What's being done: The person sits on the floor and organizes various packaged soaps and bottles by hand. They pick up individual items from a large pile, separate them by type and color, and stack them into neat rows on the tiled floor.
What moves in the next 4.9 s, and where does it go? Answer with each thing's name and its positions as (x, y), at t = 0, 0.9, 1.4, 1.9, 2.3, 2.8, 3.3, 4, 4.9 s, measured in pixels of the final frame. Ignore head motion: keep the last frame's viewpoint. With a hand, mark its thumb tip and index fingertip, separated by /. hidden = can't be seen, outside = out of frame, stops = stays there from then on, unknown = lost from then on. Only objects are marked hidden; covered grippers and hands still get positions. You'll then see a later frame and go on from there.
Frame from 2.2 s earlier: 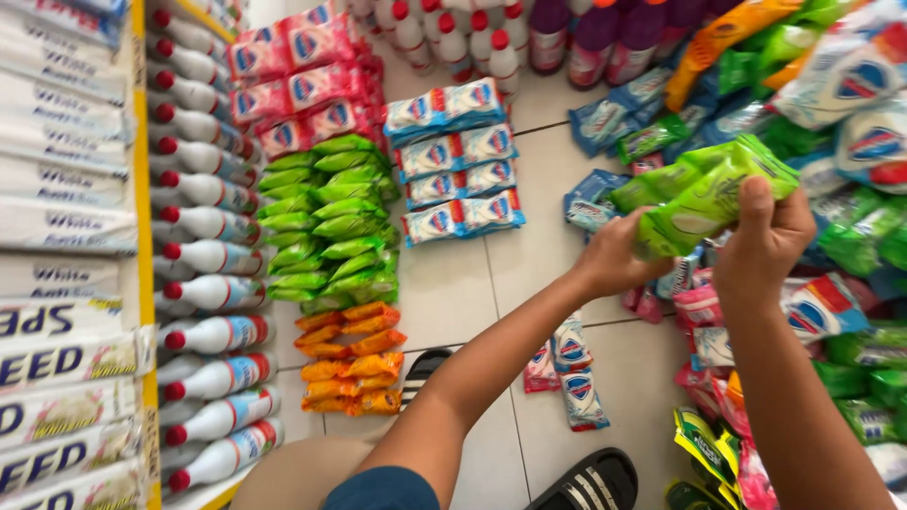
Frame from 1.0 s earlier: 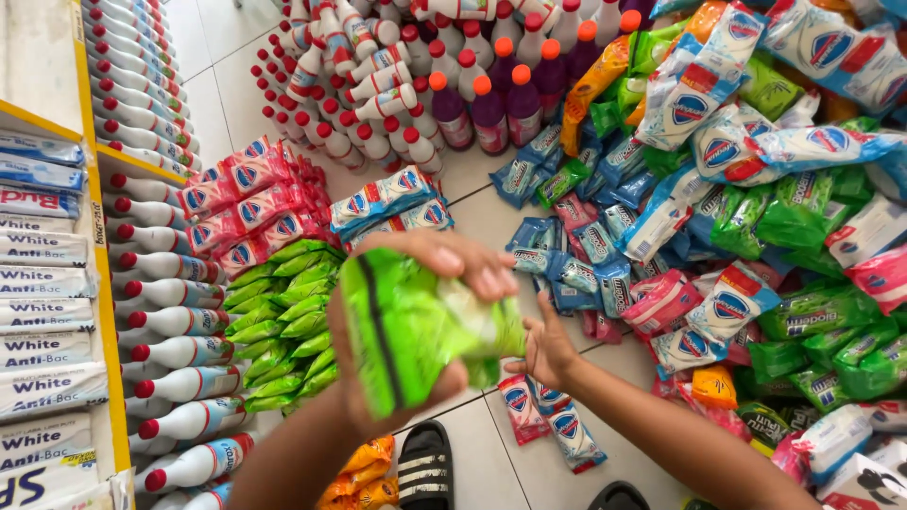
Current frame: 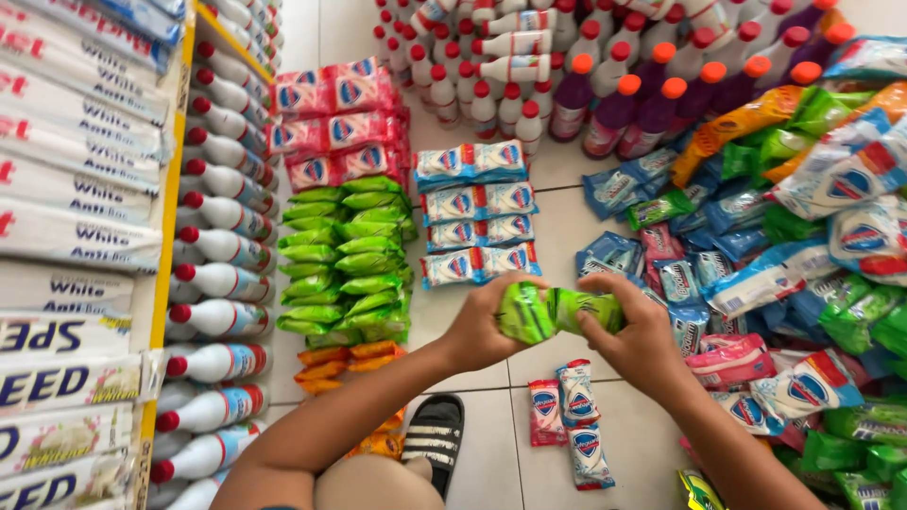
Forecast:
light green soap strip: (556, 310) (494, 286) (453, 216) (355, 183) (328, 190) (344, 187) (359, 186) (404, 188) (404, 188)
pink Safeguard soap strip: (728, 361) (728, 361) (728, 361) (728, 361) (728, 361) (728, 361) (728, 361) (728, 361) (708, 367)
left hand: (548, 339)/(542, 285) (514, 342)/(481, 194) (413, 222)/(459, 234) (304, 182)/(331, 192) (277, 180)/(297, 200) (297, 194)/(285, 195) (371, 189)/(366, 171) (664, 346)/(660, 324) (695, 382)/(704, 366)
right hand: (582, 316)/(586, 278) (526, 326)/(509, 254) (499, 209)/(494, 174) (419, 175)/(418, 163) (381, 183)/(386, 186) (396, 202)/(417, 194) (420, 222)/(437, 192) (747, 350)/(757, 348) (708, 372)/(738, 362)

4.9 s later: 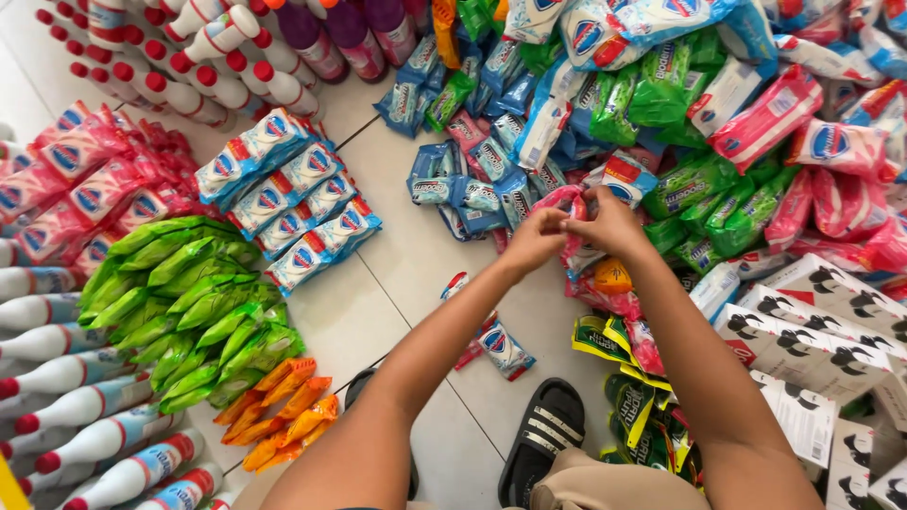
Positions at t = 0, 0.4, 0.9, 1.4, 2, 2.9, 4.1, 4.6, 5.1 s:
pink Safeguard soap strip: (567, 215) (557, 228) (461, 227) (456, 267) (482, 238) (128, 186) (96, 216) stops
single white Safeguard soap packet: (459, 290) (459, 290) (459, 290) (459, 290) (459, 290) (459, 290) (459, 290) (459, 290) (520, 235)
left hand: (563, 235)/(564, 215) (544, 252)/(542, 182) (453, 246)/(446, 206) (447, 266)/(441, 232) (463, 238)/(459, 209) (60, 225)/(59, 209) (166, 191)/(168, 182) (474, 267)/(467, 250) (508, 246)/(502, 249)
right hand: (562, 222)/(586, 195) (565, 218)/(559, 200) (504, 221)/(483, 219) (465, 317)/(446, 297) (474, 269)/(491, 230) (194, 151)/(203, 140) (279, 141)/(279, 142) (539, 264)/(547, 252) (545, 255)/(573, 234)

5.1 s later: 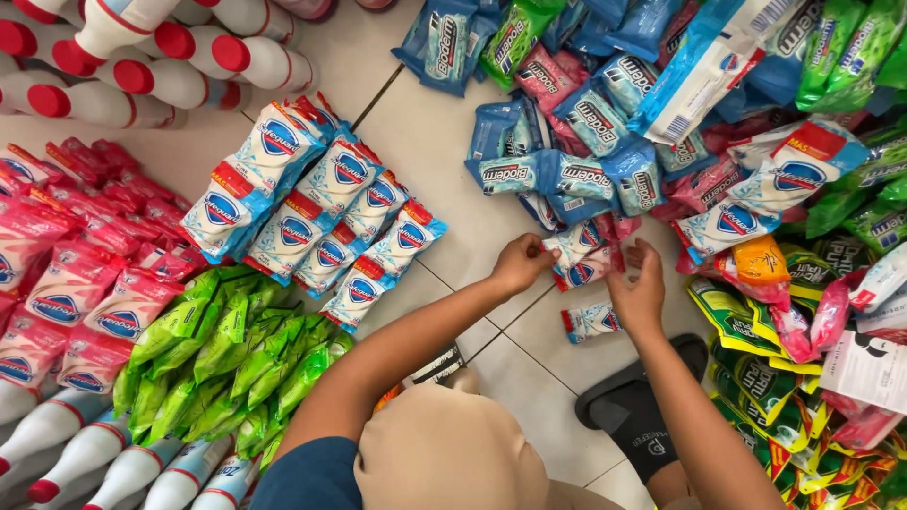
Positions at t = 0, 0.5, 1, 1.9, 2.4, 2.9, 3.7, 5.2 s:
single white Safeguard soap packet: (574, 245) (510, 281) (304, 286) (303, 285) (295, 285) stops
single white Safeguard soap packet: (591, 322) (575, 334) (361, 262) (343, 245) (342, 234) stops
white and blue Safeguard soap strip: (768, 194) (768, 194) (768, 194) (768, 194) (768, 194) (728, 237) (735, 255) (377, 339)
left hand: (557, 253)/(545, 249) (485, 293)/(482, 281) (274, 313)/(274, 298) (306, 312)/(276, 292) (459, 326)/(454, 299) (676, 309)/(662, 268) (701, 307)/(670, 232) (354, 342)/(426, 314)
right hand: (608, 270)/(638, 242) (590, 350)/(576, 319) (368, 268)/(333, 253) (346, 262)/(308, 255) (615, 267)/(598, 246) (784, 249)/(803, 238) (742, 264)/(776, 238) (421, 298)/(404, 252)

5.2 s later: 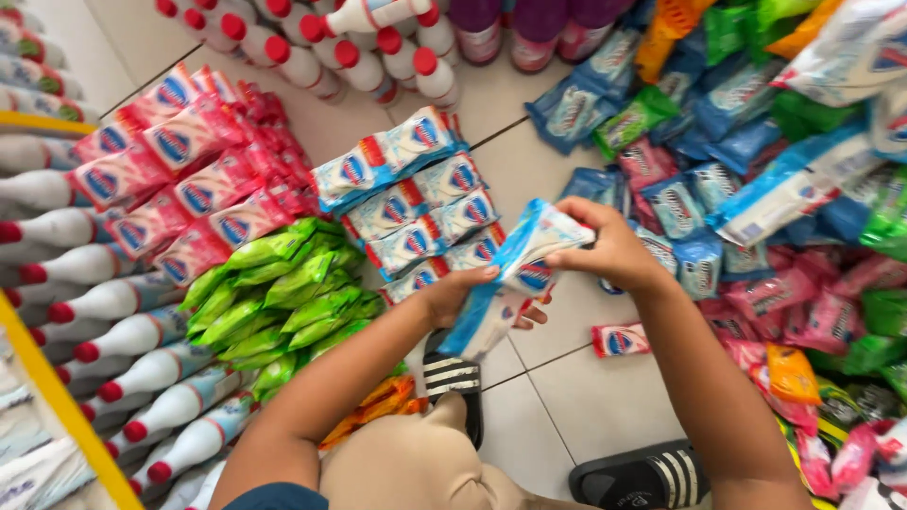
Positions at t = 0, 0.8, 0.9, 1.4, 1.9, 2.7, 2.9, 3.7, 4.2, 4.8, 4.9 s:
white and blue Safeguard soap strip: (513, 276) (410, 198) (403, 199) (378, 192) (406, 203) (439, 214) (439, 214) (439, 214) (439, 214) hidden hidden
white and blue Safeguard soap strip: hidden hidden hidden hidden (836, 65) (888, 40) (885, 35) (805, 111) (811, 152) (543, 181) (480, 181)
left hand: (493, 272)/(542, 282) (356, 221)/(360, 218) (348, 220)/(352, 219) (359, 228)/(306, 219) (430, 221)/(410, 191) (691, 194)/(697, 144) (793, 146)/(792, 72) (766, 186)/(735, 133) (755, 228)/(743, 146) (488, 242)/(503, 147) (430, 240)/(432, 150)
right hand: (550, 264)/(546, 225) (460, 184)/(468, 177) (445, 183)/(457, 177) (422, 182)/(446, 142) (436, 209)/(445, 166) (802, 101)/(891, 68) (810, 94)/(873, 71) (774, 139)/(756, 148) (791, 160)/(764, 158) (595, 145)/(587, 139) (536, 153)/(538, 137)

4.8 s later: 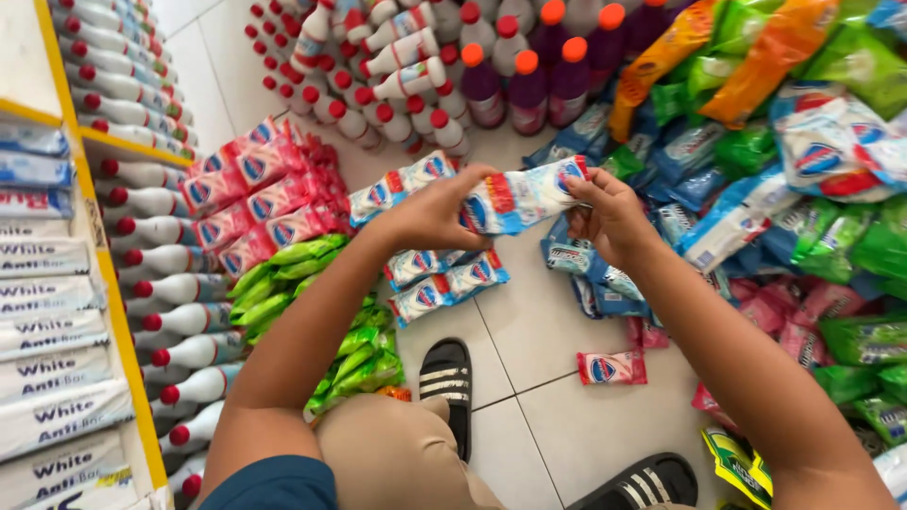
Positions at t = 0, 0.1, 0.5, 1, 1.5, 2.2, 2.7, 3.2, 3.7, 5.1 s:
white and blue Safeguard soap strip: (522, 197) (480, 201) (421, 221) (423, 220) (425, 215) (414, 227) stops
white and blue Safeguard soap strip: outside outside outside outside outside outside outside outside outside (669, 253)
left hand: (483, 248)/(497, 177) (441, 251)/(448, 184) (389, 259)/(388, 220) (394, 255)/(388, 210) (403, 247)/(393, 218) (643, 255)/(654, 210) (861, 223)/(897, 162) (890, 253)/outside (845, 316)/outside (607, 275)/(625, 245)
right hand: (571, 181)/(569, 180) (527, 188)/(533, 180) (446, 212)/(461, 200) (452, 202)/(463, 192) (455, 204)/(469, 190) (808, 188)/(841, 164) outside outside outside (732, 266)/(717, 220)

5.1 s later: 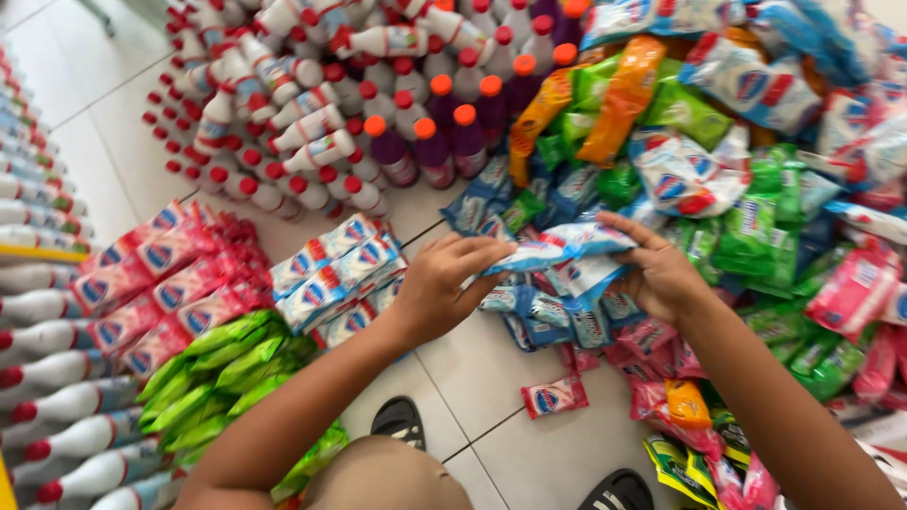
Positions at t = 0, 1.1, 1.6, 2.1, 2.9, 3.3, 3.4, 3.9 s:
white and blue Safeguard soap strip: (563, 251) (378, 313) (370, 296) (368, 290) (373, 277) stops
single white Safeguard soap packet: (492, 223) (492, 223) (492, 223) (492, 223) (516, 222) (521, 216) (520, 210) (358, 302)
left hand: (502, 277)/(512, 248) (328, 332)/(341, 337) (332, 319)/(330, 323) (346, 319)/(309, 319) (503, 222)/(499, 194) (508, 219)/(495, 198) (504, 216)/(489, 198) (350, 319)/(336, 315)
right hand: (618, 255)/(601, 216) (398, 277)/(422, 292) (389, 278)/(410, 247) (408, 283)/(405, 238) (523, 238)/(547, 232) (535, 229)/(539, 234) (536, 223)/(540, 226) (384, 314)/(382, 290)

